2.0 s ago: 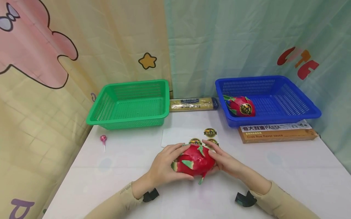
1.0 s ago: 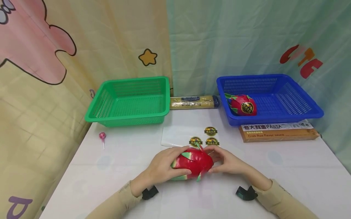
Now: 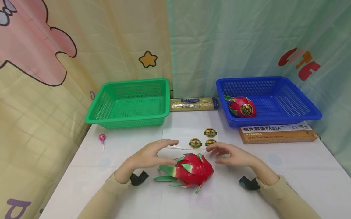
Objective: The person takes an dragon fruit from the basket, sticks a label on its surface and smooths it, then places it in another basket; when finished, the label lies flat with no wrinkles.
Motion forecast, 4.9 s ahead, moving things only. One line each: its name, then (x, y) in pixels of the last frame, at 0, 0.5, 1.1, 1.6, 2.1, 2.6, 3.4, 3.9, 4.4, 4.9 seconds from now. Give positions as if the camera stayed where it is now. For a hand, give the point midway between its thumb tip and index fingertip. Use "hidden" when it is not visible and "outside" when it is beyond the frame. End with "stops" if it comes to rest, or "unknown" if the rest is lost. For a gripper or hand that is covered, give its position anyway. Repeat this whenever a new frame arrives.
round black and gold label: (195, 144) (195, 144) (195, 144) (195, 144) (197, 138) (208, 143) (204, 161) stops
left hand: (177, 152) (184, 133) (188, 143) (189, 144) (188, 144) (191, 159) stops
right hand: (210, 156) (197, 139) (194, 142) (194, 141) (198, 136) (210, 141) (203, 157) stops

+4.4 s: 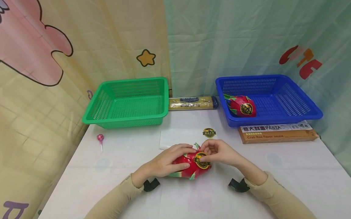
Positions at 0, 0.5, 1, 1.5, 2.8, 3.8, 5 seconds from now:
round black and gold label: (202, 161) (202, 162) (202, 161) (203, 161) (201, 161) (198, 158) (194, 155)
left hand: (191, 159) (191, 159) (192, 160) (192, 159) (194, 155) (190, 151) (186, 149)
right hand: (200, 157) (201, 158) (201, 157) (202, 158) (200, 153) (196, 156) (197, 150)

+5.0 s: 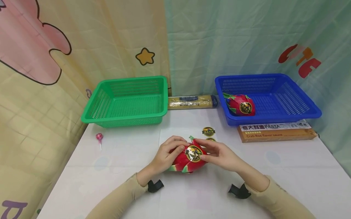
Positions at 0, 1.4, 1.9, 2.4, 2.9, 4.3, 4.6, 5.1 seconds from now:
red dragon fruit: (188, 158) (187, 157) (187, 156) (188, 156) (187, 158) (190, 166) (197, 166) (244, 108)
round black and gold label: (194, 154) (191, 156) (191, 154) (192, 154) (192, 157) (197, 171) (206, 171) (257, 120)
left hand: (185, 148) (189, 151) (188, 149) (189, 149) (188, 149) (185, 148) (192, 150) (207, 116)
right hand: (196, 149) (194, 148) (191, 152) (191, 152) (190, 153) (191, 165) (198, 165) (254, 112)

